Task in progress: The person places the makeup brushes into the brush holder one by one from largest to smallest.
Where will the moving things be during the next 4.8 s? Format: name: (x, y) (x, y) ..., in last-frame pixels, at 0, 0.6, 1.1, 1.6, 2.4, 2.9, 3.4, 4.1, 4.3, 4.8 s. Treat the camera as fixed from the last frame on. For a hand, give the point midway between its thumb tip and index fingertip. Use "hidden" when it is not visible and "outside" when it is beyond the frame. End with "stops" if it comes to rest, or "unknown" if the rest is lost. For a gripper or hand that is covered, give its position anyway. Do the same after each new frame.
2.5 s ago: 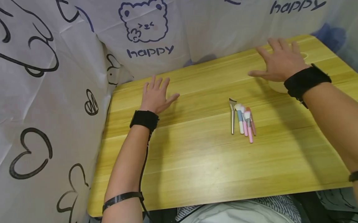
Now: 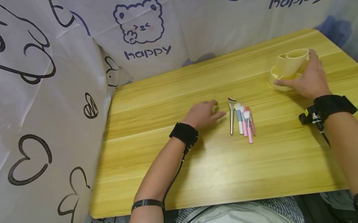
silver fan-shaped makeup brush: (232, 115) (232, 115) (232, 115) (232, 115) (230, 113) (227, 112) (226, 111) (225, 108) stops
left hand: (218, 109) (224, 110) (225, 114) (226, 112) (224, 112) (223, 112) (225, 110) (224, 100) stops

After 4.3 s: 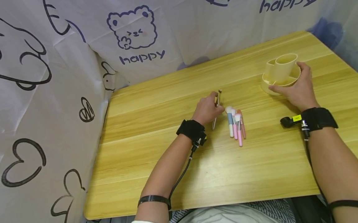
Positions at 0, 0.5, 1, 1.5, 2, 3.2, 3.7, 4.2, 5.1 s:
silver fan-shaped makeup brush: (216, 110) (218, 108) (220, 103) (224, 99) (226, 94) (232, 88) (233, 86) (234, 83) (239, 79)
left hand: (216, 101) (217, 100) (218, 96) (222, 91) (223, 88) (230, 83) (230, 81) (230, 78) (235, 72)

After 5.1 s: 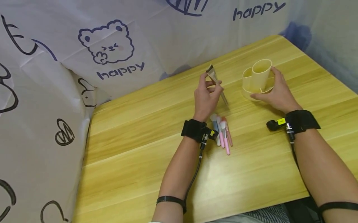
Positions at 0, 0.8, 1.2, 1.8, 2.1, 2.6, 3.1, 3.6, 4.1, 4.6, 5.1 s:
silver fan-shaped makeup brush: (218, 86) (219, 80) (225, 77) (230, 70) (234, 71) (235, 70) (234, 70) stops
left hand: (214, 80) (215, 77) (221, 74) (227, 67) (230, 68) (231, 67) (230, 67) (229, 66) stops

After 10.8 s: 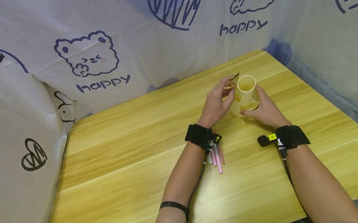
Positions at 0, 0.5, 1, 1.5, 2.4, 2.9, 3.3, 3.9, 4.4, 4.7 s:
silver fan-shaped makeup brush: (233, 87) (242, 98) (245, 100) stops
left hand: (230, 85) (231, 90) (227, 89) (225, 90) (223, 91) (222, 92) (221, 93) (221, 96) (220, 98) (219, 99)

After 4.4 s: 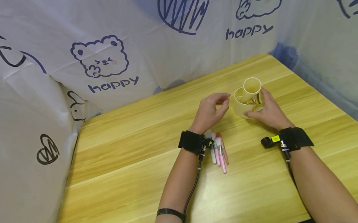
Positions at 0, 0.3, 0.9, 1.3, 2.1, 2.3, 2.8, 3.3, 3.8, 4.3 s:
blue and white makeup brush: (213, 149) (213, 149) (213, 149) (213, 149) (213, 149) (210, 147) (205, 141) (201, 137) (201, 130) (209, 121)
left hand: (225, 99) (224, 101) (219, 106) (214, 119) (205, 139) (204, 140) (202, 136) (202, 134) (200, 127) (209, 118)

